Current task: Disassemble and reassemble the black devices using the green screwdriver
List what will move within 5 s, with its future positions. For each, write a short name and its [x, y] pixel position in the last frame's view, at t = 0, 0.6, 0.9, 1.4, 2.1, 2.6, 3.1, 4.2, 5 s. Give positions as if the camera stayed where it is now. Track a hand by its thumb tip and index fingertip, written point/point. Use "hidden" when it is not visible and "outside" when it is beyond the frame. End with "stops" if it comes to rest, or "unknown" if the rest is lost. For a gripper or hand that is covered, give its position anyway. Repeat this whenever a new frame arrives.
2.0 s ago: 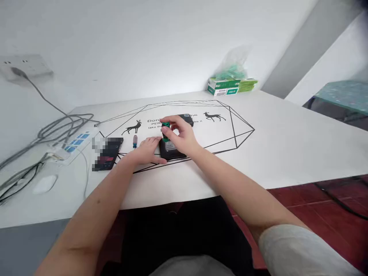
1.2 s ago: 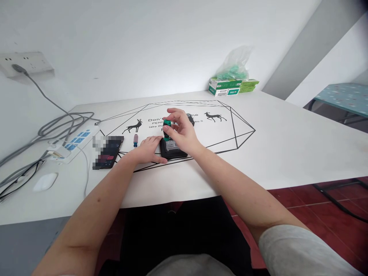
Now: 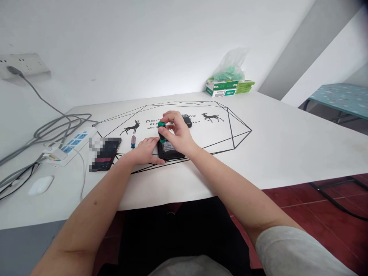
green-handled screwdriver: [162, 133] [161, 133] [162, 134] [163, 133] [163, 121] [161, 123] stops
right hand: [158, 128]/[160, 122] [159, 130]/[155, 124] [163, 124]/[156, 122] [156, 132]/[162, 122] [157, 118]/[160, 107] [153, 121]/[157, 110] [155, 120]/[157, 112] [163, 112]/[156, 109] [157, 117]/[160, 113]

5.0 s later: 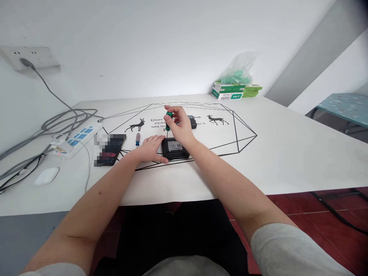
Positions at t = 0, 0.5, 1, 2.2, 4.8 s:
green-handled screwdriver: [168, 123] [166, 123] [169, 123] [169, 123] [202, 136]
black box-shaped device: [175, 149] [175, 149] [175, 149] [175, 148] [160, 141]
right hand: [164, 116]/[167, 112] [165, 116]/[162, 110] [162, 118]/[167, 114] [163, 117]/[168, 114] [153, 153]/[151, 136]

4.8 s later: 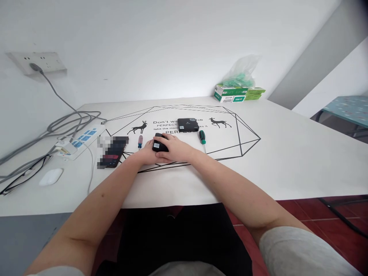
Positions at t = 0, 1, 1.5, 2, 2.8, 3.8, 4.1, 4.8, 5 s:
green-handled screwdriver: [203, 140] [203, 140] [203, 140] [207, 139] [211, 138] [181, 124] stops
black box-shaped device: [163, 143] [164, 126] stops
black box-shaped device: [188, 125] [187, 123] [187, 123] [187, 118] [175, 150] stops
right hand: [155, 155]/[153, 138] [175, 131]/[179, 127] [178, 129]/[189, 124] [191, 111]/[184, 115] [200, 139]/[204, 133] [175, 122]/[175, 114] [180, 118]/[178, 113] [184, 113]/[178, 118] [174, 120]/[180, 117]

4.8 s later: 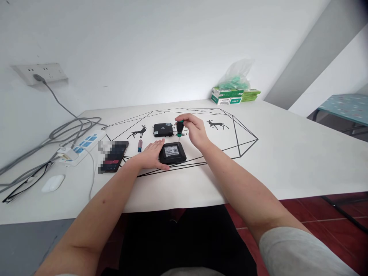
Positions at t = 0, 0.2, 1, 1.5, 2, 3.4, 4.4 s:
right hand: [182, 117]/[176, 122] [172, 124]/[178, 121] [173, 123]/[181, 120] [184, 118]/[174, 118] [175, 122]/[178, 116] [173, 124]/[182, 118] [180, 122]/[183, 110]

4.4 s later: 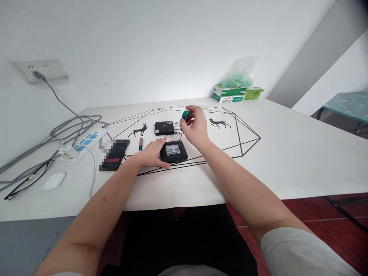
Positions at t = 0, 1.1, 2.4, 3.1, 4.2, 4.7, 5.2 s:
green-handled screwdriver: [184, 123] [179, 124] [174, 131] stops
black box-shaped device: [174, 152] [173, 151] [183, 156] stops
left hand: [171, 168]/[167, 138] [167, 165]/[165, 144] [178, 172]/[175, 144] [177, 171]/[173, 141] stops
right hand: [182, 120]/[185, 108] [177, 122]/[181, 111] [170, 125]/[169, 120] [169, 127]/[174, 121] [171, 126]/[171, 118] [174, 123]/[174, 119] [177, 122]/[172, 116]

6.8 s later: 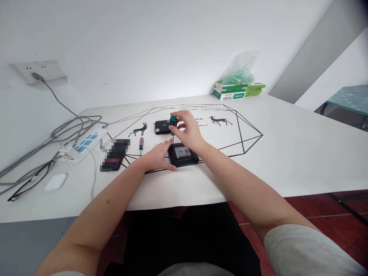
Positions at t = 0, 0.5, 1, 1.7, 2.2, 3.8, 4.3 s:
left hand: [178, 170]/[175, 139] [178, 170]/[174, 139] [178, 170]/[174, 139] [178, 170]/[175, 139] [177, 170]/[174, 139] [177, 168]/[176, 145] [176, 161]/[175, 144]
right hand: [171, 127]/[169, 116] [173, 126]/[173, 113] [173, 127]/[169, 115] [170, 127]/[169, 115] [173, 126]/[174, 112] [175, 127]/[173, 115] [169, 135]/[169, 126]

